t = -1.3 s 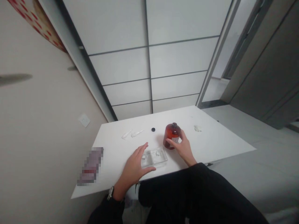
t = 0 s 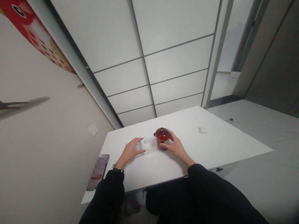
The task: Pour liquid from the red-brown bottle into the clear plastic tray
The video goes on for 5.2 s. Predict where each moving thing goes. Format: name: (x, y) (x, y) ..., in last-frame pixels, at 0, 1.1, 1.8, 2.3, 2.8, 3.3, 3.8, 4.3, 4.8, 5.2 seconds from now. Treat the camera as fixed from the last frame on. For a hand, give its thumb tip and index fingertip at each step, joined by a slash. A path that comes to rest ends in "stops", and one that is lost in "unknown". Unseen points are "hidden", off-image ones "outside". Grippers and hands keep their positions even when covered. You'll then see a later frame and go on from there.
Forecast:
black bottle cap: (155, 134) (154, 134) (154, 127) (154, 130) hidden hidden hidden hidden hidden hidden
clear plastic dropper: (129, 141) (127, 141) (125, 138) (125, 139) (126, 136) (128, 143) (131, 143) (136, 146) stops
clear plastic dropper: (140, 139) (140, 139) (140, 139) (140, 139) (140, 139) (140, 139) (140, 139) (140, 140) (139, 140) (138, 132)
left hand: (145, 150)/(144, 140) (128, 140)/(127, 139) (126, 138)/(124, 136) (125, 138)/(125, 136) (124, 137)/(123, 136) (125, 140)/(127, 140) (127, 141)/(132, 142) (136, 139)/(143, 130) (138, 144)/(138, 140) (135, 132)/(138, 130)
right hand: (160, 144)/(164, 130) (157, 139)/(153, 134) (154, 129)/(154, 127) (154, 131)/(157, 130) (153, 128)/(154, 131) stops

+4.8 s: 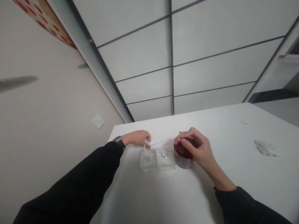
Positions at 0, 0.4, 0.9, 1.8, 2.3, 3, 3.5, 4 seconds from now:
clear plastic dropper: (151, 144) (153, 139) (162, 148) (163, 151) stops
left hand: (150, 148)/(149, 143) (147, 137)/(152, 134) (157, 146)/(164, 145) (135, 135)/(135, 130) (137, 136)/(137, 132) (138, 136)/(139, 134) stops
right hand: (179, 140)/(181, 141) (179, 139)/(182, 140) (181, 140)/(181, 140) (180, 146)/(186, 137) (185, 136)/(176, 141) (186, 135)/(179, 144) (184, 137)/(180, 145) (185, 136)/(183, 144)

